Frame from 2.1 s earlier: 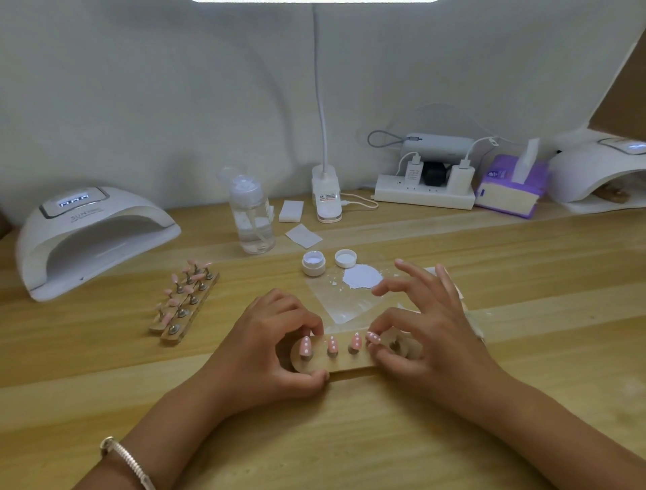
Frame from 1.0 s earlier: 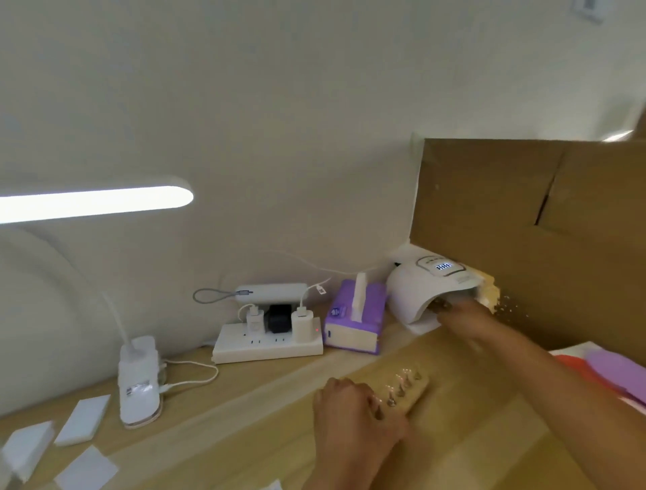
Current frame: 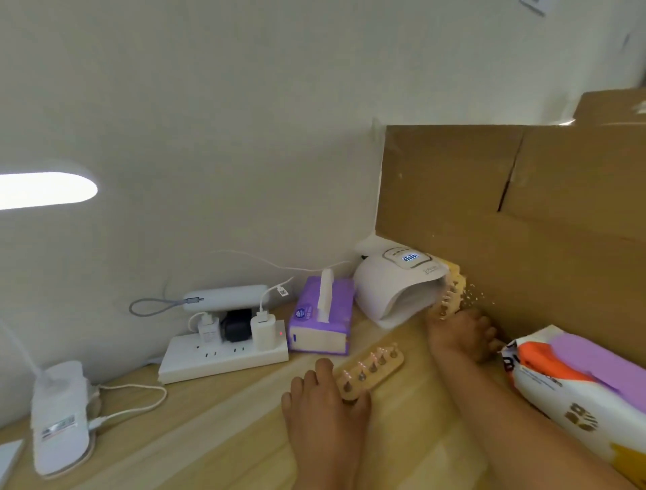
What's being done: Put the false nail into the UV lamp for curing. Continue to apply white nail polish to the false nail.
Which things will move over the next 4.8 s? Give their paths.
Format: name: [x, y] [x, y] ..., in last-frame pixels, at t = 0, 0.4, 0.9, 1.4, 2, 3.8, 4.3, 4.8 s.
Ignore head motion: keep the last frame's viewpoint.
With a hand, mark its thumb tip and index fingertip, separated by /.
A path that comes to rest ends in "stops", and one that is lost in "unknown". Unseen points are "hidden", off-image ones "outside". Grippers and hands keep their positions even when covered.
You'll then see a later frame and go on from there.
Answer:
oval wooden stand with dotted pink nails: [368, 372] [372, 370] [373, 369] [375, 365] [423, 306] hidden hidden hidden
left hand: [365, 381]/[333, 356] [360, 384]/[336, 372] [362, 388]/[340, 380] [346, 373]/[339, 370] [356, 397]/[352, 377] unknown
right hand: [437, 307]/[474, 320] [427, 305]/[428, 319] [429, 312]/[445, 311] [413, 372]/[390, 342] [415, 322]/[441, 324] unknown

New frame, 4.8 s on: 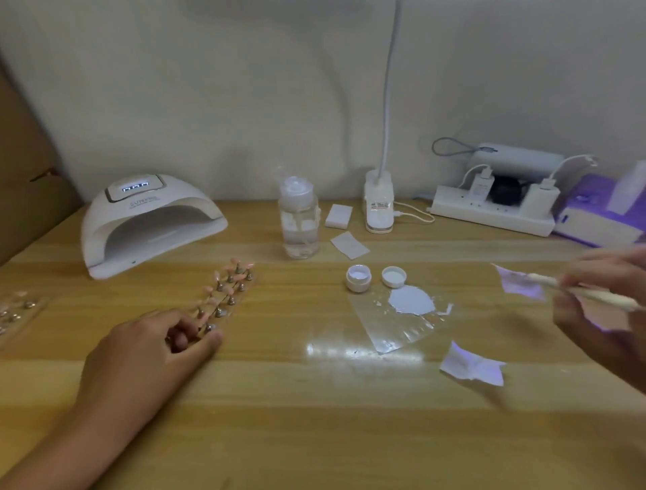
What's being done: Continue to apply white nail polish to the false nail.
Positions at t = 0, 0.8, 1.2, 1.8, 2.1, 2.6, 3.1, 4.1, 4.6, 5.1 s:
white dotting pen: [580, 291] [608, 283] [580, 287] [570, 290] [566, 291] [471, 324] [467, 336] [498, 314] [549, 297] [543, 292]
flat white wipe: [521, 283] [501, 320] stops
clear plastic palette sheet with white polish: [401, 314] [403, 312] [404, 327] [397, 328] [397, 328] [397, 328] [397, 329] [401, 326] stops
small white jar lid: [394, 276] [394, 276] [394, 276] [401, 290] [399, 288] [398, 288] [398, 278] [393, 278] stops
left hand: [223, 336]/[199, 341] [398, 393]/[392, 355] [385, 362]/[375, 365] [393, 288]/[427, 284] [393, 286]/[420, 285] [388, 283]/[419, 282] [386, 274]/[410, 271] [400, 277]/[409, 259] [230, 337]/[208, 369] [231, 333]/[205, 343]
right hand: [521, 263]/[519, 255] [601, 278]/[588, 274] [562, 286]/[564, 282] [551, 287]/[562, 287] [549, 287]/[562, 285] [486, 319]/[457, 311] [488, 335]/[445, 320] [510, 314]/[475, 294] [574, 294]/[541, 290] [554, 312]/[523, 311]

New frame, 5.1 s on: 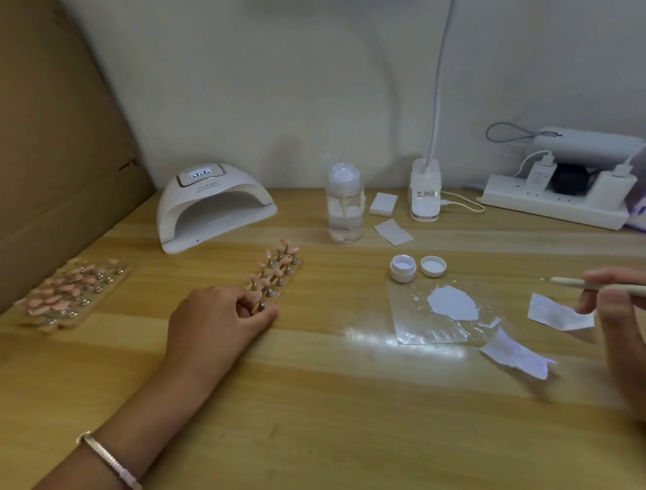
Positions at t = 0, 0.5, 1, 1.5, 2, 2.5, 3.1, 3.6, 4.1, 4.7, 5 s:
white dotting pen: [608, 288] [579, 339] [602, 375] [577, 368] outside [529, 264] [508, 273] [508, 274] [507, 272] [557, 249] [584, 221]
crumpled white wipe: [517, 355] [517, 355] [534, 363] [527, 357] [570, 359] stops
clear acrylic strip with pink nails: [278, 282] [365, 354] [452, 347] [444, 341] [450, 344] stops
pink false nail on metal peg: hidden [319, 360] [411, 337] [403, 329] [409, 333] [408, 331] [408, 328] [410, 327] [409, 327] [413, 331] [417, 315]
left hand: [280, 305]/[257, 312] [331, 385]/[318, 375] [423, 352]/[409, 346] [414, 346]/[404, 342] [421, 356]/[407, 341] [420, 343]/[415, 330] [421, 346]/[422, 339] [421, 338]/[427, 334] [420, 340]/[416, 335] [422, 331]/[421, 333] [426, 321]/[429, 320]
right hand: [615, 301]/[579, 300] [555, 336]/[526, 333] [596, 383]/[554, 366] [551, 367]/[544, 365] [620, 280]/[593, 271] [531, 251]/[511, 263] [496, 268]/[488, 282] [495, 267]/[487, 281] [496, 268]/[490, 282] [555, 236]/[535, 244] [584, 206]/[562, 214]

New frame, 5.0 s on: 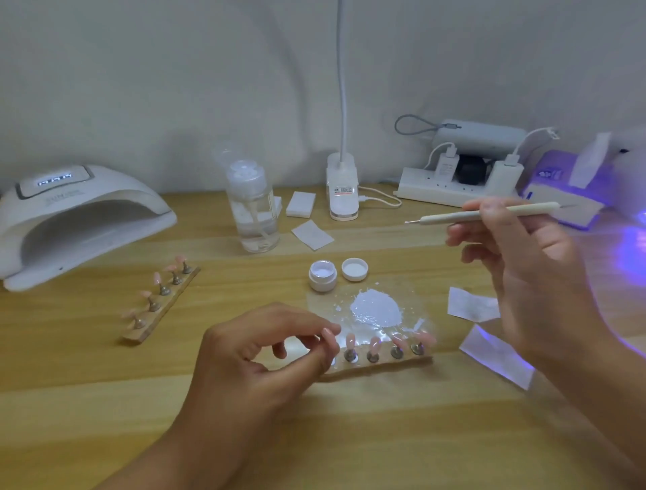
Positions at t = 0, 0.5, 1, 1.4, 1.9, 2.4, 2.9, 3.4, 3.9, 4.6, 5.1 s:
white dotting pen: [489, 213] [503, 356] [507, 373] [495, 370] [492, 371] [493, 365] [492, 367] [488, 366] [533, 332] [393, 257] [458, 246]
pink false nail on metal peg: [330, 340] [385, 396] [392, 409] [391, 409] [391, 409] [391, 409] [391, 409] [391, 408] [392, 407] [395, 408] [392, 402]
left hand: [341, 346]/[344, 344] [390, 408]/[396, 404] [392, 418]/[407, 417] [395, 421]/[410, 423] [392, 421]/[408, 422] [391, 419]/[410, 420] [391, 418]/[408, 420] [385, 418]/[402, 420] [386, 416]/[401, 413] [393, 410]/[404, 415] [391, 405]/[402, 406]
right hand: [487, 197]/[468, 207] [426, 315]/[422, 346] [401, 334]/[424, 385] [397, 337]/[420, 388] [391, 343]/[415, 394] [396, 338]/[417, 388] [391, 340]/[417, 391] [388, 344]/[415, 394] [438, 295]/[470, 349] [360, 249]/[375, 290] [382, 237]/[397, 276]

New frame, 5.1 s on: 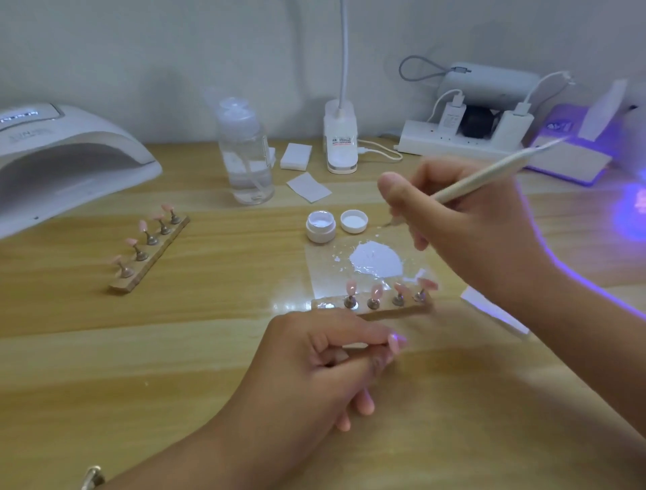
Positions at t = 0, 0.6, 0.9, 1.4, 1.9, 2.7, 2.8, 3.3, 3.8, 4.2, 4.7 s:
white dotting pen: [472, 183] [512, 309] [503, 308] [502, 305] [505, 301] [534, 208] [486, 192] [393, 206] [399, 206] [524, 305] [505, 312]
right hand: [389, 175]/[403, 219] [404, 275]/[433, 330] [398, 277]/[427, 327] [391, 278]/[421, 330] [401, 274]/[427, 327] [432, 175]/[449, 228] [427, 149]/[413, 218] [357, 200]/[372, 241] [364, 199]/[379, 239] [416, 268]/[435, 326] [402, 277]/[425, 331]

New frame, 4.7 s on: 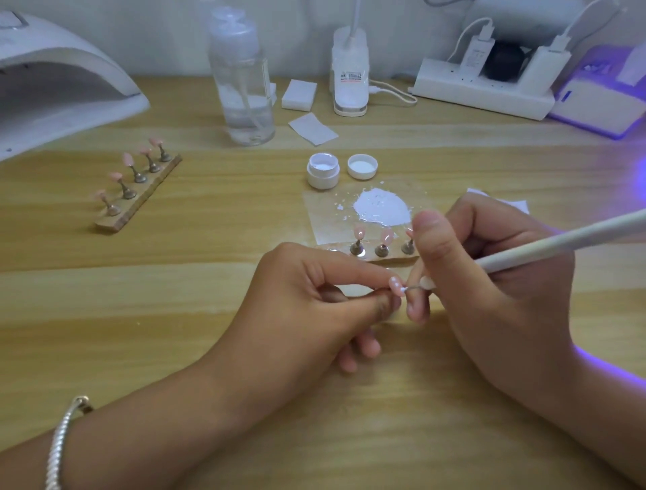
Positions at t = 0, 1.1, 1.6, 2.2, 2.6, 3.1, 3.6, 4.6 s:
white dotting pen: [540, 250] [539, 241] [536, 241] [631, 188] [594, 210] [594, 207] [578, 209] [423, 144]
pink false nail on metal peg: [398, 287] [397, 286] [395, 286] [395, 277] [321, 236] [335, 238] [334, 239] [333, 245]
left hand: [400, 298]/[409, 296] [403, 298]/[411, 293] [397, 295]/[409, 296] [405, 295]/[404, 284] [333, 244]/[328, 235] [366, 245]/[352, 229] [362, 252]/[348, 226] [373, 244]/[370, 243]
right hand: [421, 213]/[443, 273] [425, 207]/[447, 264] [415, 212]/[439, 271] [561, 117]/[564, 200] [520, 153]/[511, 224] [495, 163]/[496, 229] [480, 167]/[489, 230] [375, 148]/[397, 181]

